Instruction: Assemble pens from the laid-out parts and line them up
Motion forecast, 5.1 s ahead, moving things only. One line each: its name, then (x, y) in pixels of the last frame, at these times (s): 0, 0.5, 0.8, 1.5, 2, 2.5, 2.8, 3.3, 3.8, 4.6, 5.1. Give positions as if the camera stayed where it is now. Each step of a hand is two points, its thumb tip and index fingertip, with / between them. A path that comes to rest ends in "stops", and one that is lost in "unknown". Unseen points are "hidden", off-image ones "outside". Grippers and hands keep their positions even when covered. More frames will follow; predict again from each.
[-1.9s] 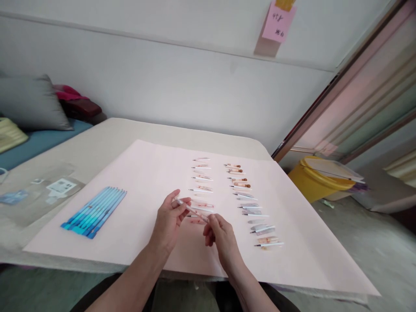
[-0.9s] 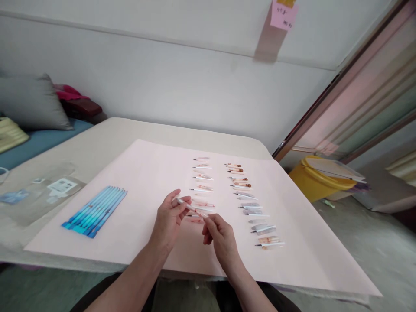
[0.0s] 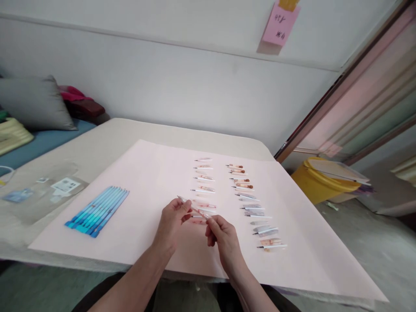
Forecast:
pink patterned pen: (194, 209) (193, 211) (193, 211) (125, 197) (119, 211) (128, 196) (129, 196) (127, 196) (118, 214) stops
pink patterned pen cap: (199, 223) (199, 223) (199, 223) (199, 223) (199, 223) (199, 223) (199, 223) (199, 223) (199, 223) (196, 225) (175, 208)
left hand: (189, 201)/(192, 206) (192, 202)/(194, 205) (191, 203)/(194, 206) (128, 190)/(125, 190) (179, 210)/(182, 210) (129, 194)/(125, 197) (132, 195)/(126, 199) (130, 196)/(123, 200) (190, 207)/(188, 207) (192, 218)/(191, 219) (175, 207)/(174, 206)
right hand: (210, 218)/(208, 228) (207, 220)/(205, 232) (206, 221)/(202, 232) (210, 216)/(202, 223) (212, 214)/(209, 218) (212, 215)/(210, 222) (214, 214)/(213, 223) (218, 211)/(218, 217) (210, 225)/(207, 227) (206, 224)/(204, 223) (215, 223)/(212, 223)

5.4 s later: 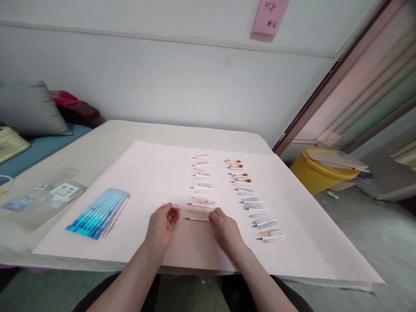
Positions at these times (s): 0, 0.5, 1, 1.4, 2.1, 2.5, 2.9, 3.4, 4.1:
pink patterned pen cap: (173, 206) (170, 202) (171, 194) stops
white pen refill: (198, 220) (209, 208) (219, 213) (216, 213) (211, 214) (211, 215) (207, 215) hidden hidden
left hand: (173, 205)/(171, 204) (170, 200)/(170, 200) (182, 206)/(181, 205) (189, 211)/(189, 205) (190, 213)/(191, 207) (189, 212)/(191, 208) (190, 212)/(191, 209) (190, 210)/(191, 208) (186, 199)/(187, 199)
right hand: (215, 219)/(212, 222) (227, 213)/(222, 214) (238, 215)/(233, 218) (235, 216)/(231, 218) (228, 217)/(224, 220) (227, 216)/(223, 218) (222, 218)/(217, 220) (212, 219)/(209, 222) (203, 218)/(203, 220)

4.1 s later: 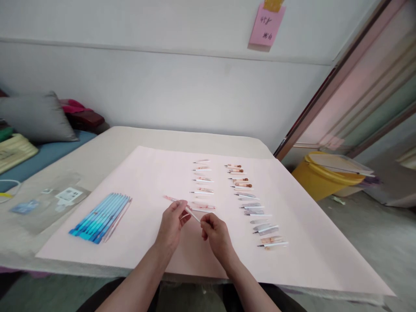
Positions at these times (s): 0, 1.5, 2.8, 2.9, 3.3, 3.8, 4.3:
pink patterned pen cap: (170, 198) (164, 200) (191, 211) stops
translucent pen barrel: (193, 214) (143, 194) (177, 204) stops
left hand: (186, 204)/(187, 204) (134, 192)/(131, 194) (170, 195)/(170, 198) (172, 197)/(173, 200) stops
right hand: (203, 223)/(203, 225) (172, 201)/(173, 202) (200, 216)/(198, 218) (199, 217)/(197, 219) (200, 217)/(199, 223) (196, 215)/(192, 216) (197, 214)/(193, 218)

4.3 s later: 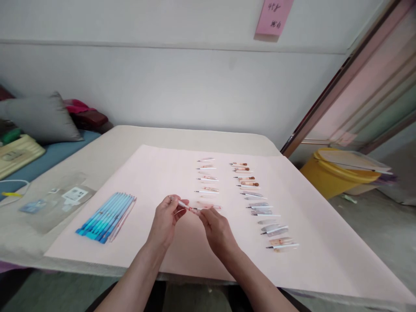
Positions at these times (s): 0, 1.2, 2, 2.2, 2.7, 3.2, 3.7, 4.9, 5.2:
pink patterned pen cap: (194, 211) (194, 217) (192, 216) (192, 214) (194, 219) (191, 217) (190, 216) (119, 232) (119, 232)
translucent pen barrel: (183, 205) (184, 205) (181, 207) (180, 201) (182, 203) (182, 206) (182, 200) (133, 211) (133, 211)
left hand: (178, 197)/(181, 199) (179, 197)/(179, 198) (178, 198)/(176, 197) (178, 198)/(176, 193) (180, 198)/(176, 192) (179, 199)/(175, 194) (182, 199)/(180, 196) (163, 210)/(169, 209) (141, 201)/(146, 198)
right hand: (203, 215)/(198, 219) (200, 212)/(200, 222) (199, 213)/(199, 225) (199, 213)/(200, 224) (198, 220)/(195, 223) (194, 224)/(194, 224) (192, 221)/(190, 228) (208, 210)/(206, 210) (218, 202)/(215, 205)

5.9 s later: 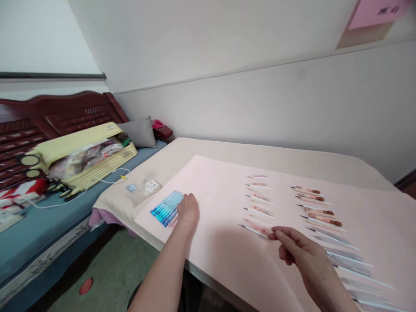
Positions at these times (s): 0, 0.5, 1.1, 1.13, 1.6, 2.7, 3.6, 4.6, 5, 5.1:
white pen refill: (256, 233) (256, 233) (255, 230) (255, 230) (275, 280) (243, 223) (246, 216) (276, 229) (267, 221) (265, 223)
translucent pen barrel: (254, 222) (254, 222) (254, 222) (254, 222) (254, 222) (254, 222) (254, 222) (257, 221) (251, 214) (251, 214)
left hand: (189, 203)/(192, 201) (194, 201)/(194, 200) (246, 232)/(243, 230) (246, 232)/(243, 229) (248, 236)/(247, 233) (238, 231)/(238, 234) (250, 225)/(250, 228) (244, 220)/(251, 219) (242, 209)/(243, 207) (244, 207)/(243, 203)
right hand: (276, 230)/(270, 232) (280, 232)/(276, 236) (276, 243)/(271, 242) (276, 243)/(271, 242) (282, 250)/(273, 243) (280, 239)/(275, 237) (255, 233)/(250, 232) (303, 242)/(291, 235) (295, 239)/(283, 233) (290, 236)/(282, 235)

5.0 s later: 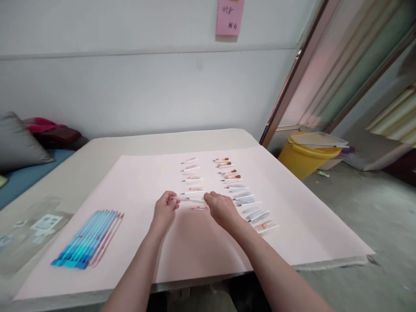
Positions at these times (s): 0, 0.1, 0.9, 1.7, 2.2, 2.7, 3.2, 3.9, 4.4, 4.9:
pink patterned pen cap: (199, 208) (199, 208) hidden (194, 208) (192, 211) (190, 212) stops
translucent pen barrel: (185, 199) (184, 200) (181, 207) (168, 207) (170, 208) (174, 209) (171, 206) (173, 207) (171, 206) (171, 205)
left hand: (176, 199)/(177, 197) (176, 197)/(175, 194) (179, 203)/(182, 203) (164, 203)/(161, 204) (163, 203)/(161, 205) (173, 203)/(173, 205) (169, 201)/(169, 203) stops
right hand: (216, 204)/(209, 204) (213, 204)/(208, 205) (195, 211)/(191, 217) (203, 211)/(202, 209) (198, 214)/(197, 215) (194, 215)/(194, 217) (191, 212)/(191, 217) (191, 211)/(187, 212) (187, 211)/(187, 217) (187, 210)/(186, 222)

